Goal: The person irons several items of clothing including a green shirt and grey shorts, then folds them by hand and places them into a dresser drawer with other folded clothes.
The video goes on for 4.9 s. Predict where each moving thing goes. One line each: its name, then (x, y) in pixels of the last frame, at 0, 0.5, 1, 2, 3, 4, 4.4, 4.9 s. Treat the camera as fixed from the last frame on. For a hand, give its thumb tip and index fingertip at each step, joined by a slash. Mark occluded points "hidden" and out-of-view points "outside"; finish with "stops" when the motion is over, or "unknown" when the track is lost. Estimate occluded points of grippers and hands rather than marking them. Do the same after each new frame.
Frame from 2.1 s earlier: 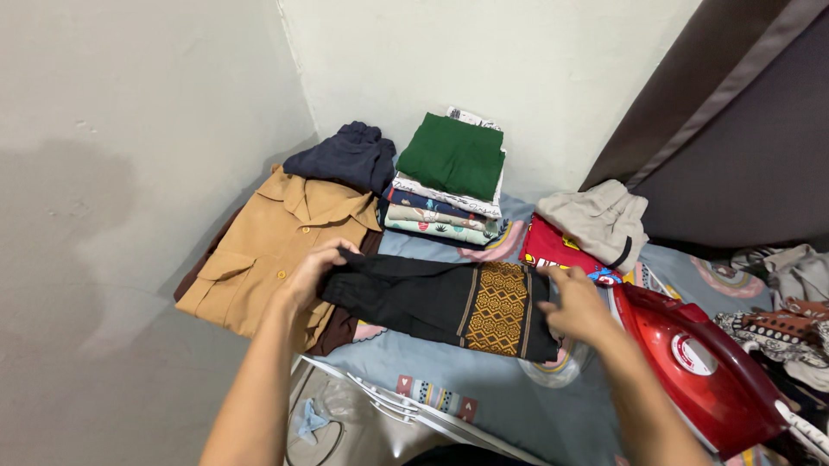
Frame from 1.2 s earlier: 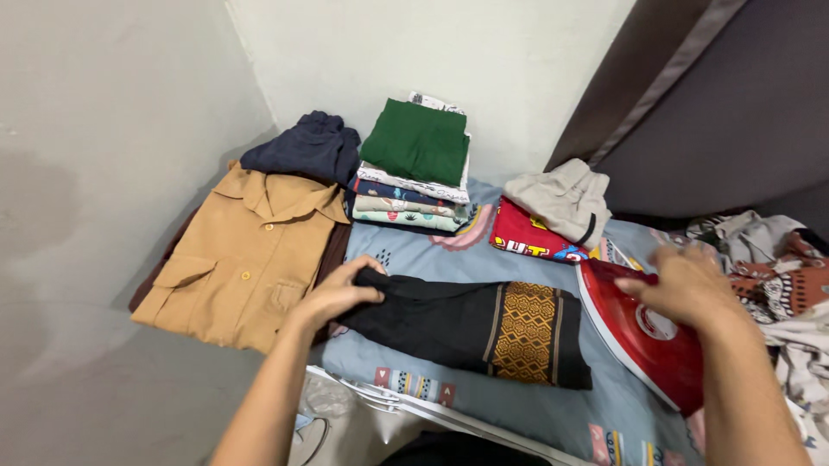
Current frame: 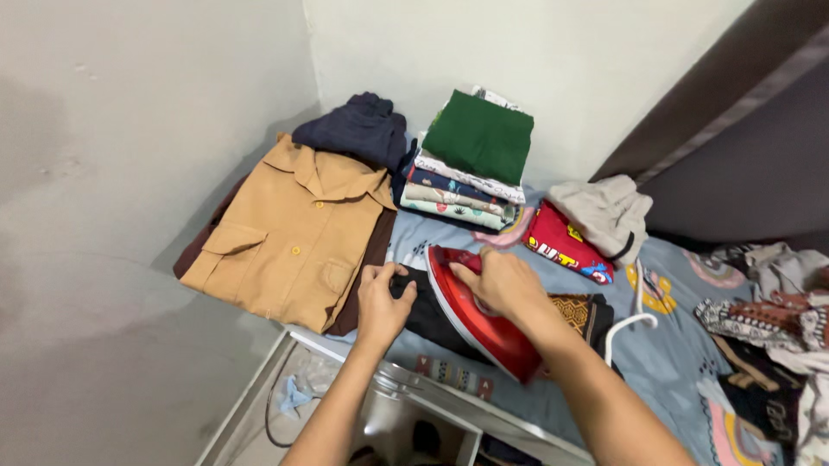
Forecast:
black garment with gold pattern: (560, 317) (543, 317) (561, 323) (523, 323) (553, 314) (583, 327) (585, 331) (579, 224)
red iron: (482, 315) (467, 315) (490, 328) (726, 361) (734, 352) stops
left hand: (413, 285)/(403, 273) (407, 281)/(402, 271) (405, 281)/(402, 269) (423, 285)/(412, 253) (496, 301)/(502, 273) (579, 308)/(548, 281) (573, 309)/(547, 280) (546, 224)/(539, 176)
right hand: (453, 266)/(484, 265) (446, 260)/(479, 272) (465, 280)/(498, 284) (703, 300)/(759, 310) (522, 322)/(561, 308) (611, 339)/(594, 335) (589, 358)/(633, 357) (602, 236)/(604, 217)

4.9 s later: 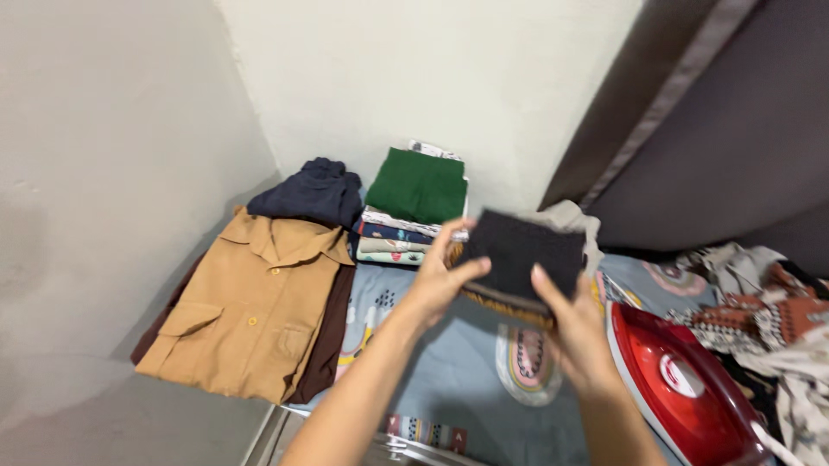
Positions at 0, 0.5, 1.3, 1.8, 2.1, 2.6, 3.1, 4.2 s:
black garment with gold pattern: (521, 263) (401, 180) (386, 214) (382, 216) (372, 221) (379, 223) (390, 210) (479, 362)
folded green garment: (417, 185) (417, 185) (417, 185) (417, 185) (417, 185) (417, 185) (364, 247) outside
white garment with black lettering: (404, 224) (404, 224) (404, 224) (404, 224) (404, 224) (404, 224) (363, 261) outside
left hand: (490, 266)/(478, 221) (378, 167)/(377, 145) (378, 200)/(377, 185) (371, 199)/(368, 184) (355, 300)/(331, 293) (361, 294)/(342, 283) (369, 278)/(352, 272) (432, 367)/(441, 330)
right hand: (541, 273)/(546, 252) (403, 175)/(452, 151) (386, 211)/(389, 188) (383, 210)/(378, 194) (392, 228)/(382, 213) (391, 289)/(373, 218) (403, 267)/(377, 205) (548, 416)/(560, 316)

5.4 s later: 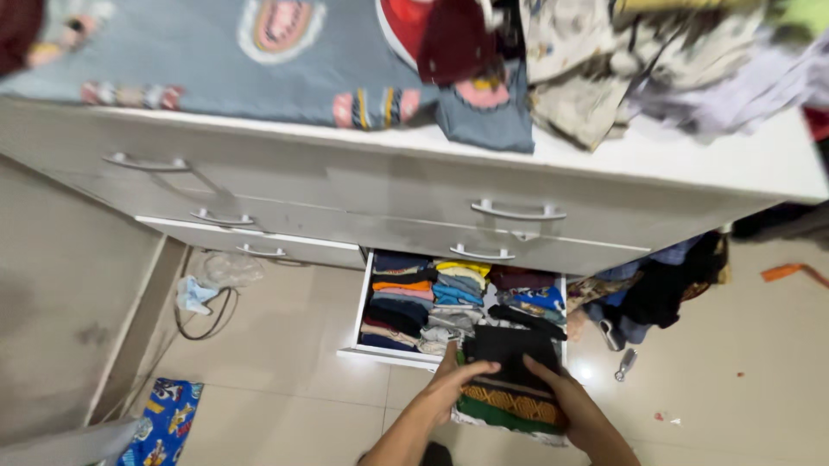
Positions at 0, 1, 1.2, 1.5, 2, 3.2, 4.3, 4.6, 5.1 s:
black garment with gold pattern: (510, 369) (505, 279) (500, 281) (478, 303) (429, 332) (418, 332) (432, 326) stops
folded green garment: (505, 416) (516, 287) (509, 289) (480, 314) (436, 347) (419, 341) (431, 333) stops
white garment with black lettering: (508, 431) (504, 319) (501, 322) (473, 329) (434, 355) (424, 351) (433, 342) stops
left hand: (493, 369)/(459, 342) (430, 349)/(439, 349) (432, 347)/(443, 350) (428, 334)/(453, 334) (437, 316)/(458, 321) (427, 326)/(454, 324) (458, 255)/(465, 243) (459, 283)/(463, 263) (456, 287)/(455, 256)
right hand: (528, 359)/(529, 358) (516, 321)/(536, 286) (513, 322)/(532, 292) (500, 342)/(513, 296) (463, 370)/(447, 343) (446, 356)/(435, 326) (458, 293)/(464, 267) (454, 289)/(484, 261) (457, 286)/(476, 263)

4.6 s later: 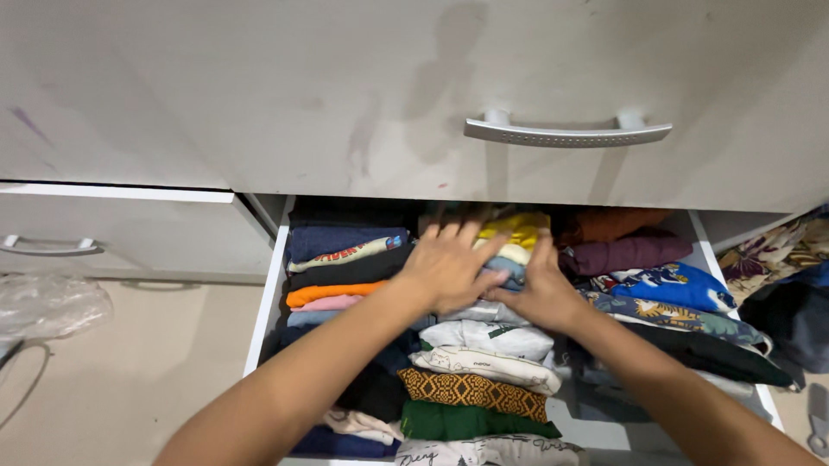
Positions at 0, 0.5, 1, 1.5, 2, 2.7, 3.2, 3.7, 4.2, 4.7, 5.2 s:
blue jungle-print shorts: (674, 316) (674, 316) (674, 316) (674, 316) (654, 336) (654, 354) (635, 350) hidden hidden hidden hidden
black drawstring shorts: (700, 352) (700, 352) (623, 327) (630, 322) (618, 332) (639, 337) (633, 335) (693, 232) (472, 117) hidden hidden
light grey shorts: (651, 387) (651, 387) (651, 387) (635, 365) (644, 376) (662, 386) (650, 384) outside hidden hidden hidden
blue denim shorts: (632, 393) (632, 393) (632, 393) (632, 393) (641, 396) (655, 415) (650, 414) (690, 355) hidden hidden hidden
left hand: (497, 277)/(499, 237) (495, 284)/(481, 222) (486, 280)/(481, 221) (472, 279)/(481, 231) (470, 279)/(479, 236) (469, 281)/(477, 240) (467, 280)/(475, 241) (480, 262)/(467, 282) (413, 333)/(490, 288) unknown
right hand: (486, 293)/(535, 230) (494, 286)/(519, 237) (662, 400)/(632, 293) (646, 358)/(662, 303) (660, 386)/(643, 319) (700, 375)/(668, 310) (702, 373)/(666, 310) (743, 311)/(754, 234) unknown

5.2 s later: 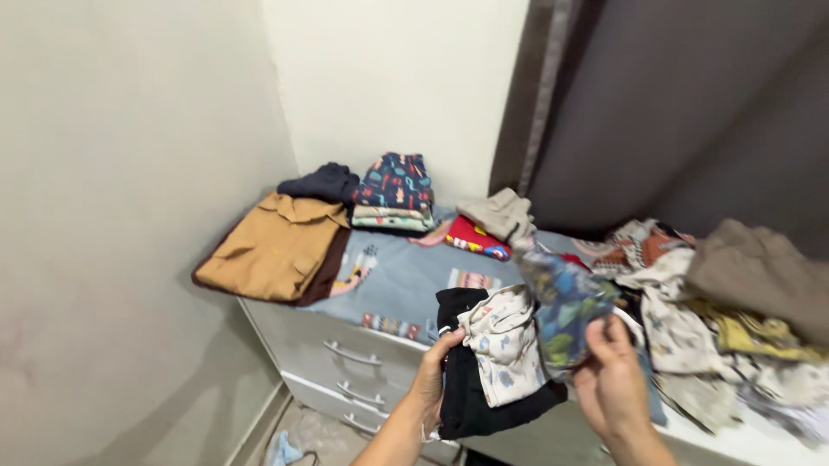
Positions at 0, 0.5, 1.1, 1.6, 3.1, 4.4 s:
blue jungle-print shorts: (567, 308) (587, 264) (503, 257) (513, 252) (376, 301) (367, 304)
white shorts with small prints: (505, 343) (484, 295) (464, 268) (462, 257) (358, 267) (382, 337)
black drawstring shorts: (482, 401) (466, 343) (451, 299) (454, 289) (451, 280) (453, 301)
black shorts with red-white print: (456, 303) (432, 221) (440, 215) (429, 201) stops
left hand: (461, 330)/(494, 324) (437, 280)/(469, 281) (442, 251)/(434, 245) (450, 259)/(437, 256) (366, 288)/(368, 285) (432, 320)/(420, 319)
right hand: (599, 326)/(587, 312) (617, 276)/(616, 263) (510, 253)/(507, 256) (523, 250)/(520, 251) (468, 284)/(462, 258) (468, 296)/(473, 285)

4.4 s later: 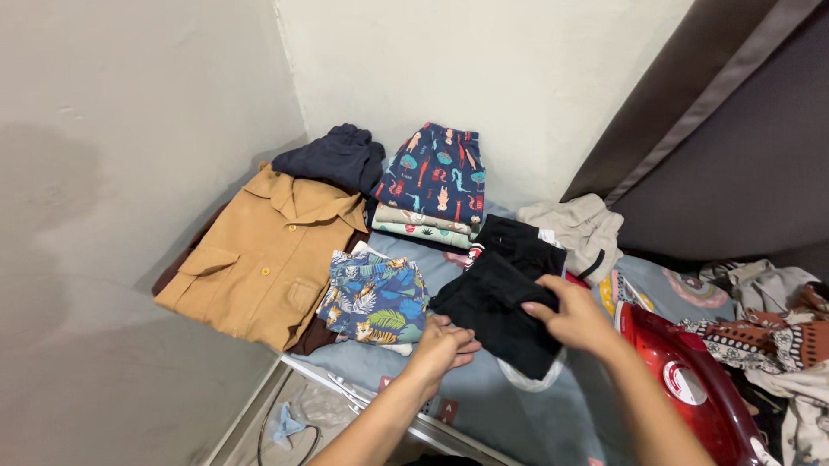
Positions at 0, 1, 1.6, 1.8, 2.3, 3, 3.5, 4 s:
black drawstring shorts: (503, 313) (377, 294) (383, 287) (390, 299) (390, 299) hidden hidden hidden
black shorts with red-white print: (518, 243) (518, 243) (518, 243) (478, 244) (541, 244) (359, 259) (358, 267) (358, 267)
left hand: (468, 333)/(448, 318) (328, 277)/(327, 268) (387, 317)/(392, 265) (391, 324)/(390, 251) (396, 281)/(379, 241) (370, 231)/(361, 226) (377, 271)/(389, 252) (383, 281)/(392, 252)
right hand: (526, 309)/(534, 290) (393, 252)/(397, 244) (479, 294)/(494, 262) (473, 313)/(484, 265) (582, 243)/(568, 237) (357, 308)/(355, 277) (375, 315)/(372, 294) (476, 310)/(485, 258)

